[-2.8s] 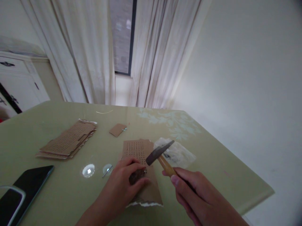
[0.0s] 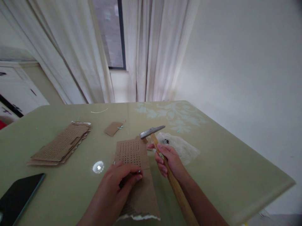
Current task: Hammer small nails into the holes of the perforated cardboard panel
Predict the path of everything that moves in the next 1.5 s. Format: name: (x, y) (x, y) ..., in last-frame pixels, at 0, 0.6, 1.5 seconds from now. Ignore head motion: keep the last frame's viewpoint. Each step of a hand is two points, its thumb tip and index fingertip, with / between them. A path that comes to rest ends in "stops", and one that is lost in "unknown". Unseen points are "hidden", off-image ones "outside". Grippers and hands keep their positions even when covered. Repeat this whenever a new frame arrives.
wooden-handled hammer: (161, 154) (159, 155) (164, 177)
right hand: (158, 144)/(149, 147) (156, 145)/(148, 148) (166, 193)/(175, 212)

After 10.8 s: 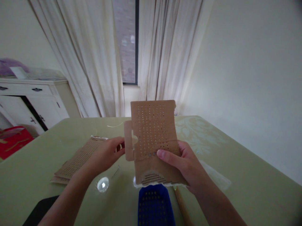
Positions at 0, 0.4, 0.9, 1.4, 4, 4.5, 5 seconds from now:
perforated cardboard panel: (154, 143) (152, 150) (150, 151) (159, 135) (137, 156) (142, 151) (142, 149)
left hand: (130, 150)/(132, 149) (141, 159)/(150, 160) (142, 159)/(140, 168) (129, 140)/(130, 133) unknown
right hand: (158, 153)/(155, 148) (158, 156)/(153, 150) (157, 158)/(152, 150) (158, 144)/(158, 143) (155, 161)/(149, 148) (157, 152)/(153, 144) (156, 154)/(151, 145)

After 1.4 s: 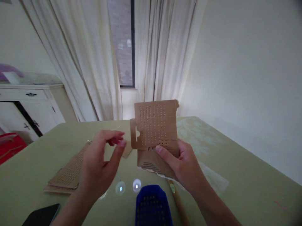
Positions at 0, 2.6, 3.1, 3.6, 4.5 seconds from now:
perforated cardboard panel: (156, 137) (134, 160) (139, 154) (139, 152) (154, 134)
right hand: (156, 147)/(156, 145) (152, 164)/(146, 151) (154, 155)/(151, 146) (153, 156)/(149, 148) (160, 142)/(161, 146)

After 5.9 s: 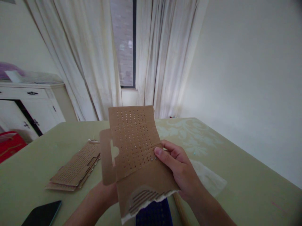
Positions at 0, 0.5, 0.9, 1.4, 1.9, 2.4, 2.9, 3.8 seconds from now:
perforated cardboard panel: (136, 158) (146, 139) (140, 147) (169, 142) (159, 191) (166, 190) stops
right hand: (156, 149)/(150, 149) (161, 139)/(158, 141) (155, 157)/(153, 167) (177, 147)/(176, 153) (172, 186)/(169, 184) (177, 181)/(176, 184) stops

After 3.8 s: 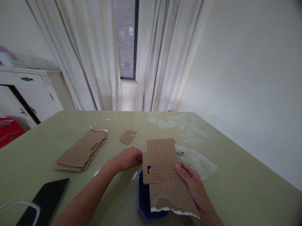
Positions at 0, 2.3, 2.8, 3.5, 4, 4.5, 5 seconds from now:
perforated cardboard panel: (164, 173) (168, 174) (167, 170) (161, 174) (156, 178) (155, 177) (155, 174)
small steel nail: hidden hidden hidden hidden hidden (119, 165) (127, 145)
right hand: (176, 165)/(173, 168) (183, 165)/(176, 168) (180, 167)/(176, 168) (175, 172)/(171, 170) (166, 176)/(167, 169) (166, 173)/(166, 170) (166, 172)/(163, 166)

